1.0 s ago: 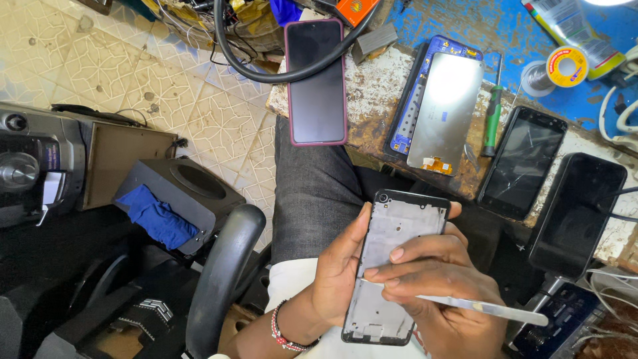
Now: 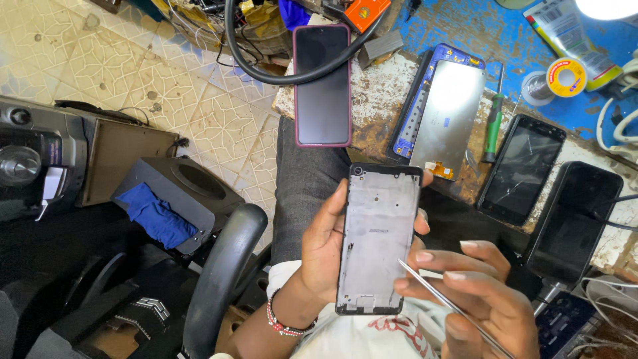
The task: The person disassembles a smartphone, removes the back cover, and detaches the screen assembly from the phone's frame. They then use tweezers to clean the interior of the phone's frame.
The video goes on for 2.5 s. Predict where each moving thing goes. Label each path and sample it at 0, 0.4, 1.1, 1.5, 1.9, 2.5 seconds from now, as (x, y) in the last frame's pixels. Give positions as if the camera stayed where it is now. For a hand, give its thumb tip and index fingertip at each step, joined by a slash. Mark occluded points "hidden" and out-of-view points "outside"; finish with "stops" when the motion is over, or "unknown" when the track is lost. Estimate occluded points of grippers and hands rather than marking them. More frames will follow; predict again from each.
black phone frame with gray interior: (379, 239) (391, 247) (394, 251) stops
silver metal tweezers: (467, 317) (443, 285) (452, 284) (451, 288) (451, 294) (455, 279)
left hand: (344, 184)/(425, 178) (360, 197)/(413, 206) (367, 200)/(420, 213) (368, 199)/(414, 221) (369, 202)/(422, 212) (370, 203)/(421, 213)
right hand: (460, 311)/(418, 279) (411, 270)/(400, 261) (425, 273)/(411, 265) (420, 276)/(403, 268) (420, 274)/(408, 266) (417, 269)/(412, 259)

